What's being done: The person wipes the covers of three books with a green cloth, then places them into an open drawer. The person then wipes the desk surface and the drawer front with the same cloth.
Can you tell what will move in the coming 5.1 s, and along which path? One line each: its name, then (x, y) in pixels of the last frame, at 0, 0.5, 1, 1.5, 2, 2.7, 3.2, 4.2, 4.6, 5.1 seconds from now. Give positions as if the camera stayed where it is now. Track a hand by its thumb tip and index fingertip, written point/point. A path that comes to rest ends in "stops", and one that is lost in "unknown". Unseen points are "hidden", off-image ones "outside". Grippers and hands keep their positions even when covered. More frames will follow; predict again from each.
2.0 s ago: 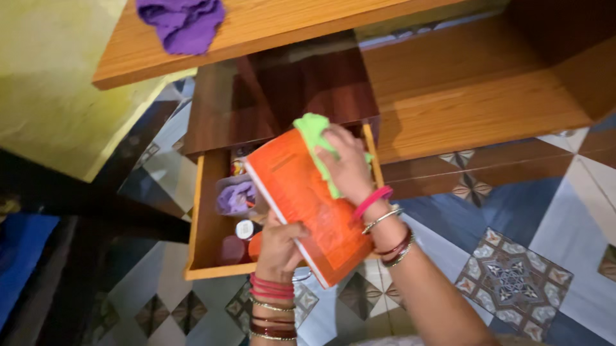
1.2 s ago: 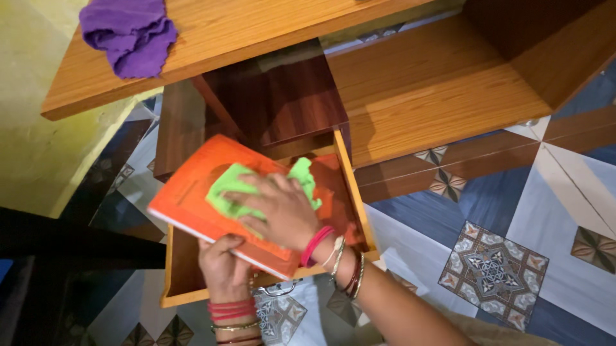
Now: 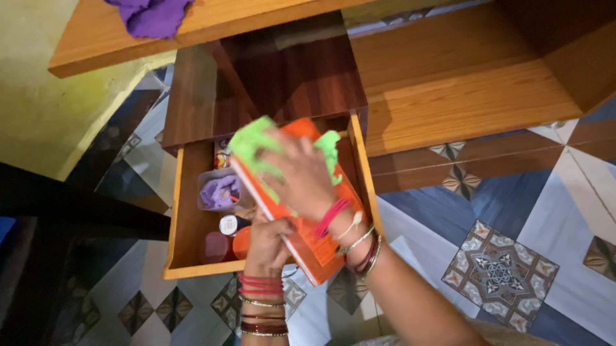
green cloth: (262, 149) (339, 148) (344, 145) (350, 150) (396, 149) (456, 135) (472, 151) (298, 145) (362, 112) (324, 133)
orange book with portrait cover: (300, 200) (281, 208) (317, 194) (328, 199) (385, 206) stops
orange book with rocket cover: hidden hidden hidden outside outside outside (395, 94) (339, 177) (336, 176) (292, 187)
left hand: (291, 227)/(283, 185) (249, 210)/(247, 190) (296, 176)/(295, 177) (317, 188)/(309, 196) (453, 38)/(446, 10) (402, 53)/(403, 49) (345, 178)/(350, 133) (327, 194)/(312, 156) (327, 198)/(317, 153) (227, 198)/(255, 164)
right hand: (265, 178)/(262, 155) (344, 152)/(338, 132) (348, 151)/(353, 128) (355, 156)/(357, 133) (397, 146)/(411, 131) (484, 109)/(466, 105) (449, 127)/(434, 84) (305, 182)/(283, 151) (361, 114)/(359, 102) (326, 136)/(331, 114)

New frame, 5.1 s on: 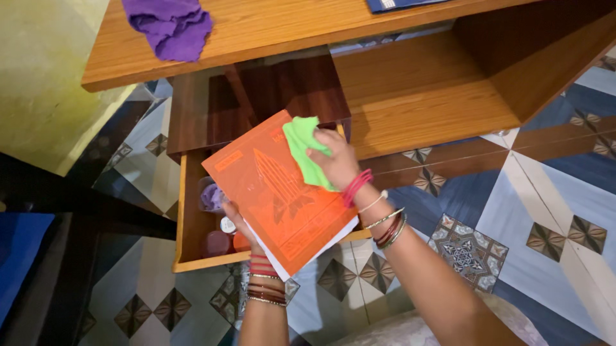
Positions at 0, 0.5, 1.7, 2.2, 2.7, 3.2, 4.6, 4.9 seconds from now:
green cloth: (305, 147) (299, 136) (308, 120) (301, 125) (265, 161) (329, 154) outside outside
orange book with rocket cover: (279, 192) (320, 200) (304, 193) (298, 192) (219, 183) (257, 172) (294, 202) (294, 202)
blue folder: (399, 5) (399, 5) (399, 5) (399, 5) (399, 5) (399, 5) (399, 5) outside
left hand: (225, 203)/(247, 173) (280, 205)/(293, 180) (284, 218)/(292, 185) (281, 219)/(288, 189) (216, 219)/(213, 182) (250, 187)/(240, 166) (391, 31)/outside (403, 23)/outside
right hand: (306, 150)/(310, 131) (299, 156)/(292, 135) (316, 133)/(319, 107) (304, 142)/(305, 115) (272, 177)/(270, 148) (329, 166)/(337, 137) outside outside

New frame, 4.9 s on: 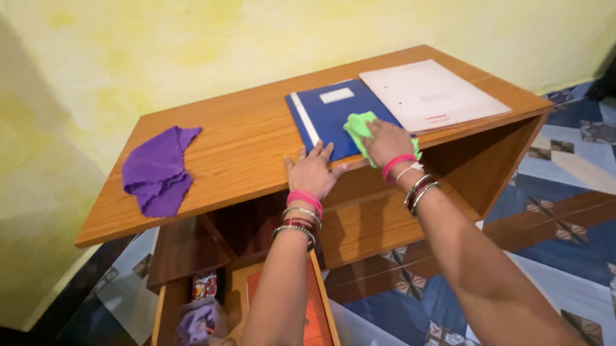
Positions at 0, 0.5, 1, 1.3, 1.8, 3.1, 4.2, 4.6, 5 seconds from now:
green cloth: (364, 131) (271, 159) (275, 161) (279, 141) (287, 129) (280, 109) (278, 127) (246, 150) (272, 150)
blue folder: (342, 117) (255, 147) (250, 155) (243, 157) stops
left hand: (345, 166)/(329, 144) (250, 194)/(242, 182) (243, 191)/(240, 186) (239, 176)/(234, 185) (230, 170)/(229, 158) (227, 174)/(227, 161) (227, 171)/(226, 160) (228, 172)/(227, 162) (227, 171)/(226, 158)
right hand: (361, 140)/(367, 124) (281, 157)/(287, 156) (276, 155)/(282, 150) (272, 154)/(278, 128) (262, 141)/(274, 138) (274, 121)/(269, 107) (275, 137)/(269, 126) (245, 162)/(236, 150) (268, 167)/(262, 149)

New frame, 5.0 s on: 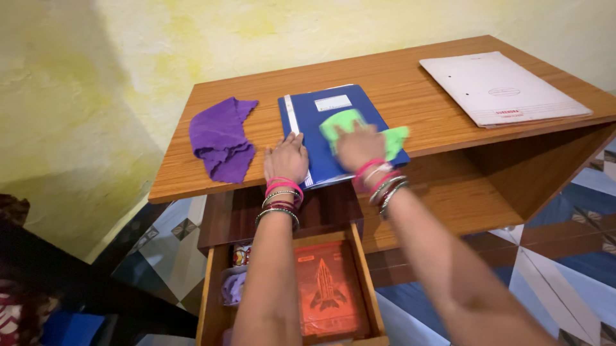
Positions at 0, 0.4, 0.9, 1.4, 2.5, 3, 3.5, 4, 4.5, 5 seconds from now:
green cloth: (348, 128) (378, 119) (347, 97) (291, 102) (367, 126) (319, 140) (307, 124) (361, 94) (348, 88) (297, 110)
left hand: (303, 147)/(299, 133) (303, 148)/(300, 133) (304, 148)/(300, 134) (301, 148)/(297, 137) (307, 147)/(301, 131) (297, 146)/(290, 138) (299, 149)/(292, 141) (295, 146)/(288, 141) (295, 146)/(288, 140) (294, 147)/(293, 135)
right hand: (343, 144)/(337, 127) (365, 128)/(364, 110) (343, 111)/(338, 99) (288, 115)/(278, 104) (367, 139)/(356, 124) (318, 159)/(307, 143) (300, 143)/(293, 128) (353, 107)/(347, 91) (339, 89)/(339, 84) (294, 125)/(286, 113)

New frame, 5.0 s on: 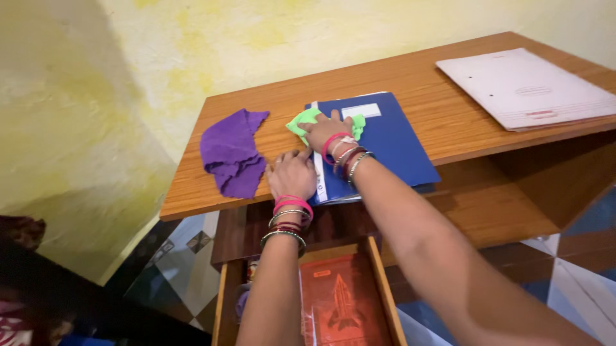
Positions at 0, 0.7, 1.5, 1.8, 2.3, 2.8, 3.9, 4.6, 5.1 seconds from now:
green cloth: (311, 122) (342, 150) (364, 149) (469, 75) (384, 189) (421, 94) (312, 122) (292, 118) (345, 100)
blue folder: (372, 144) (372, 144) (370, 138) (407, 86) (372, 144) (361, 147) stops
left hand: (309, 162)/(307, 149) (310, 159)/(308, 150) (302, 139)/(294, 140) (311, 147)/(301, 156) (321, 150)/(302, 158) (323, 155)/(302, 157) (325, 159)/(320, 156) (326, 166)/(321, 154) (327, 163)/(323, 150)
right hand: (308, 138)/(300, 126) (340, 169)/(329, 154) (383, 166)/(363, 147) (427, 88)/(439, 78) (391, 163)/(403, 157) (403, 126)/(428, 94) (316, 142)/(308, 125) (297, 131)/(284, 122) (341, 112)/(337, 99)

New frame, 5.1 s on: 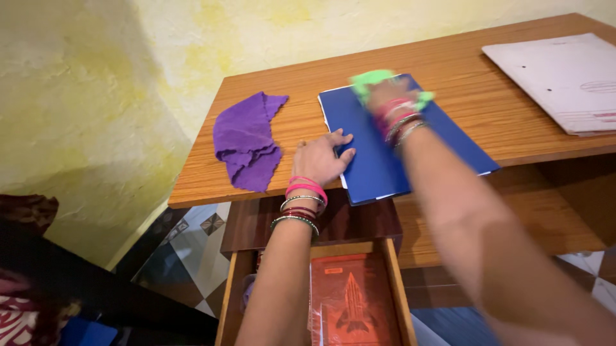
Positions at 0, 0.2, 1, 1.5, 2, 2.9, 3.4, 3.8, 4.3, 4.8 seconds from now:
green cloth: (375, 85) (318, 107) (414, 99) (376, 125) (362, 145) (414, 97) (417, 78) (340, 92) (362, 116) (432, 112)
left hand: (353, 153)/(350, 139) (352, 153)/(345, 142) (348, 148)/(344, 137) (342, 145)/(335, 128) (337, 149)/(339, 123) (341, 141)/(338, 125) (339, 143)/(336, 126) (340, 143)/(336, 125) (338, 138)/(334, 125) (337, 138)/(334, 123)
right hand: (370, 98)/(366, 84) (332, 122)/(319, 108) (414, 115)/(404, 99) (374, 144)/(364, 127) (354, 168)/(347, 149) (401, 111)/(395, 93) (410, 89)/(405, 77) (343, 103)/(329, 93) (371, 132)/(355, 122) (436, 129)/(424, 112)

